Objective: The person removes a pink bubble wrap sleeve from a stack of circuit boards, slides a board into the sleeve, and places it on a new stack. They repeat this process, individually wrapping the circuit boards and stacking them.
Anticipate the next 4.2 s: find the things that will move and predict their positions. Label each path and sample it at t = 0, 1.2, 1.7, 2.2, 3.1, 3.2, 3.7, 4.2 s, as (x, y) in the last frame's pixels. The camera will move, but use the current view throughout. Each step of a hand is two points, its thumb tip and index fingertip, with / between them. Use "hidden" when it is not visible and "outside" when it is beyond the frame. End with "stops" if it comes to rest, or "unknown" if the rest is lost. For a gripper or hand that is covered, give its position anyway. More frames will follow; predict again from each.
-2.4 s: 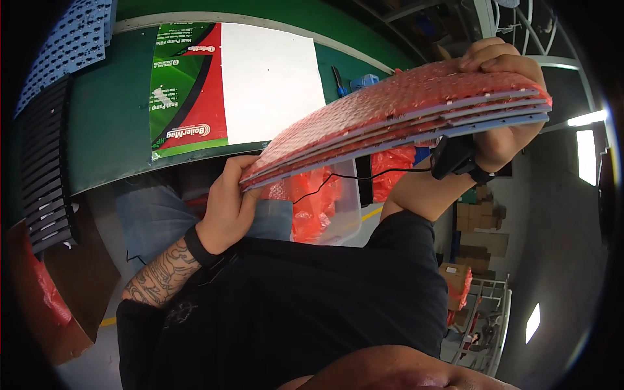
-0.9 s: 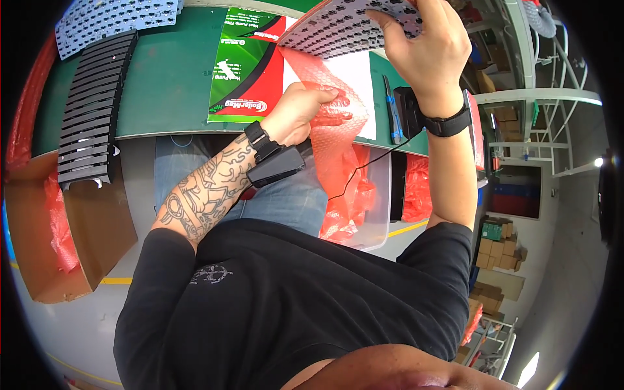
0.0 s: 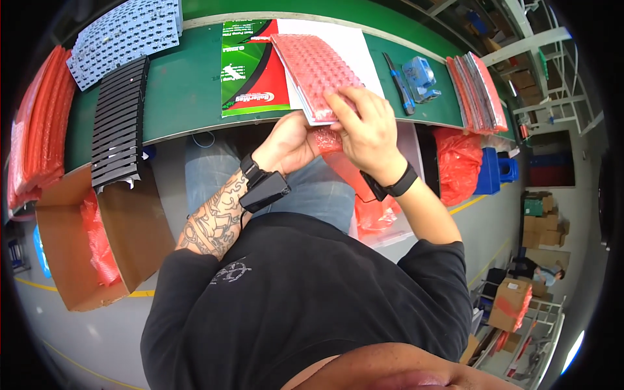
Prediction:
stack of circuit boards layered with pink bubble wrap: (318, 70) (302, 88) (302, 87) (302, 85) (308, 52) (312, 56) (318, 56) (319, 56)
long pink bubble wrap strip: (330, 144) (310, 174) (312, 174) (310, 173) (372, 140) stops
left hand: (320, 107)/(337, 101) (296, 134)/(303, 131) (299, 132)/(299, 128) (295, 134)/(294, 129) outside/(260, 2) outside/(273, 6) outside/(271, 5) outside/(273, 5)
right hand: (334, 119)/(327, 95) (323, 132)/(331, 122) (319, 134)/(318, 124) (316, 134)/(315, 124) (365, 91)/(371, 78) (364, 93)/(369, 79) (365, 90)/(373, 81) (369, 83)/(376, 79)

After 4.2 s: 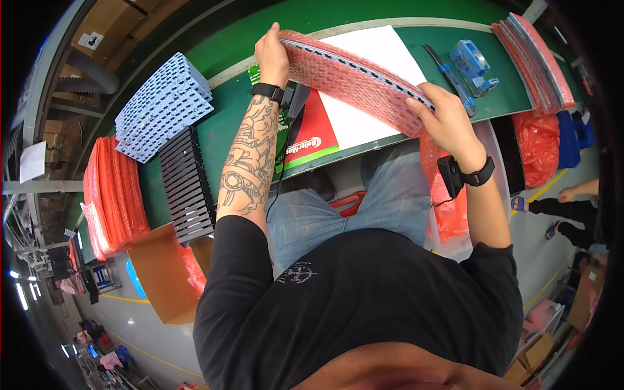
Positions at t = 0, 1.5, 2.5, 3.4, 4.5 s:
stack of circuit boards layered with pink bubble wrap: (353, 81) (344, 123) (343, 131) (340, 136) (345, 139)
long pink bubble wrap strip: (432, 164) (379, 216) (384, 225) stops
left hand: (274, 31)/(284, 34) (339, 167)/(338, 155) (296, 63)/(301, 62) (290, 66)/(294, 69) (294, 70)/(300, 72)
right hand: (413, 101)/(420, 92) (380, 163)/(371, 156) (378, 188)/(373, 165) (373, 189)/(369, 168) (380, 179)/(373, 167)

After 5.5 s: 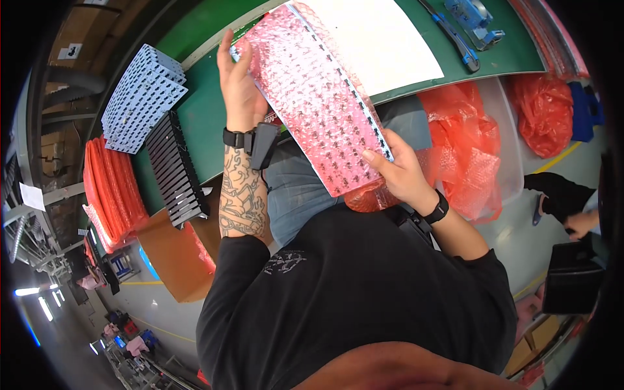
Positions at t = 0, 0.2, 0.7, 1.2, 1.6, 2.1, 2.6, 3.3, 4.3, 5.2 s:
stack of circuit boards layered with pink bubble wrap: (312, 97) (321, 103) (334, 95) (336, 90) (331, 85) (332, 81) (331, 82) (334, 80) (337, 92) (332, 75)
long pink bubble wrap strip: (371, 198) (369, 196) (378, 186) (377, 190) (371, 189) (375, 191) (371, 193) (365, 186) (373, 197) (369, 183)
left hand: (250, 44)/(234, 32) (267, 45)/(248, 37) (339, 168)/(312, 132) (362, 163)/(332, 129) (361, 156)/(330, 123) (345, 168)/(324, 129) (322, 139)/(336, 124) (327, 136)/(330, 124) (347, 152)/(342, 137) (353, 153)/(348, 133)
right hand: (366, 153)/(361, 134) (366, 148)/(359, 133) (376, 127)/(366, 113) (369, 134)/(362, 121) (371, 145)/(364, 136) (369, 146)/(359, 140) (364, 147)/(354, 140) (367, 165)/(359, 159) (370, 143)/(358, 130) (372, 149)/(365, 130)

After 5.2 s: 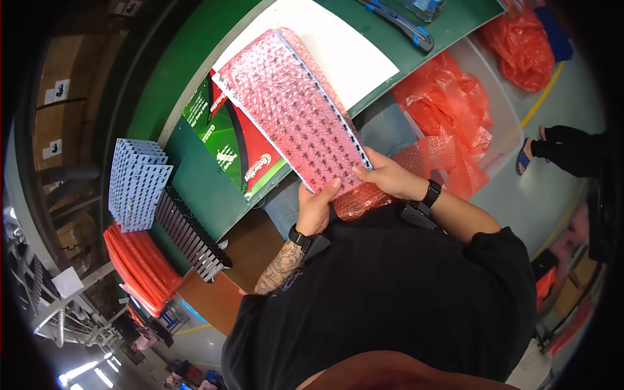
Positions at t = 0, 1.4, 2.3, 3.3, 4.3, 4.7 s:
stack of circuit boards layered with pink bubble wrap: (293, 109) (309, 99) (315, 97) (314, 95) (309, 100) (320, 94)
left hand: (336, 178)/(327, 158) (338, 185)/(327, 149) stops

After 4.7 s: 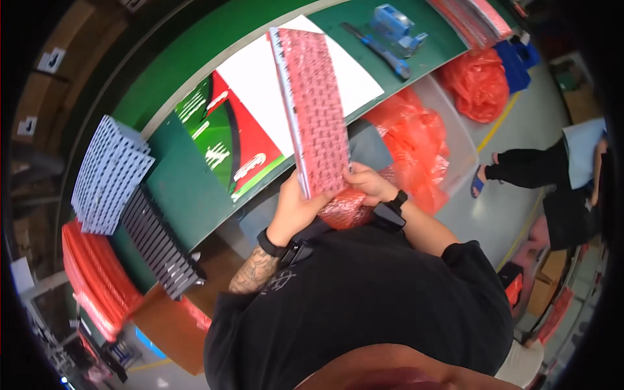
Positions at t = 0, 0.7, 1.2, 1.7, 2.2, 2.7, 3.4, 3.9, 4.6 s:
stack of circuit boards layered with pink bubble wrap: (312, 107) (301, 116) (296, 117) (296, 124) (299, 128) (301, 132) (310, 129) stops
long pink bubble wrap strip: (345, 210) (340, 210) (340, 212) (344, 210) (346, 209) (351, 209) (353, 212) (353, 211) (358, 210)
left hand: (329, 191)/(322, 164) (321, 191)/(313, 165) (303, 204)/(294, 188) (304, 153)/(309, 125) (298, 153)/(287, 136) (311, 170)/(307, 156) (311, 168)/(313, 156) (315, 196)/(308, 174) (316, 206)/(310, 191)
right hand: (341, 170)/(326, 166) (339, 171)/(323, 164) (335, 173)/(322, 164) (334, 175)/(321, 165) (332, 177)/(318, 164) (340, 170)/(325, 165) (346, 175)/(337, 173) (349, 163)/(338, 169) (353, 162)/(342, 167)

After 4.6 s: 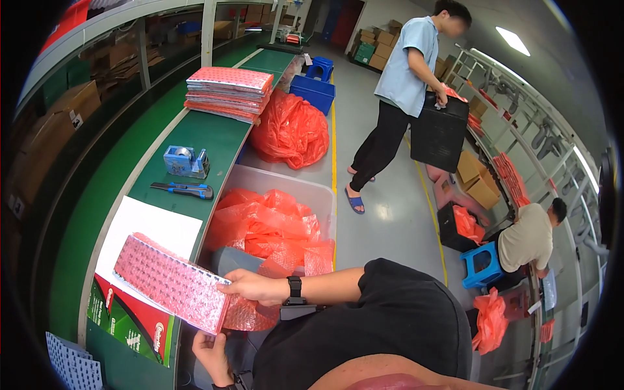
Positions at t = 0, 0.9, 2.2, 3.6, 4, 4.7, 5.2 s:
long pink bubble wrap strip: (251, 314) (249, 314) (247, 319) (250, 310) (260, 304) (260, 303) (262, 298)
left hand: (223, 333)/(212, 326) (212, 332)/(215, 333) (182, 306)/(181, 298) (199, 303)/(192, 297) (208, 305)/(204, 300) (212, 308)/(212, 302) (213, 307)/(211, 298)
right hand: (217, 285)/(215, 294) (216, 285)/(214, 294) (214, 292)/(215, 293) (254, 303)/(246, 303) (258, 291)/(253, 293) (263, 291)/(254, 291) (280, 302)/(271, 301)

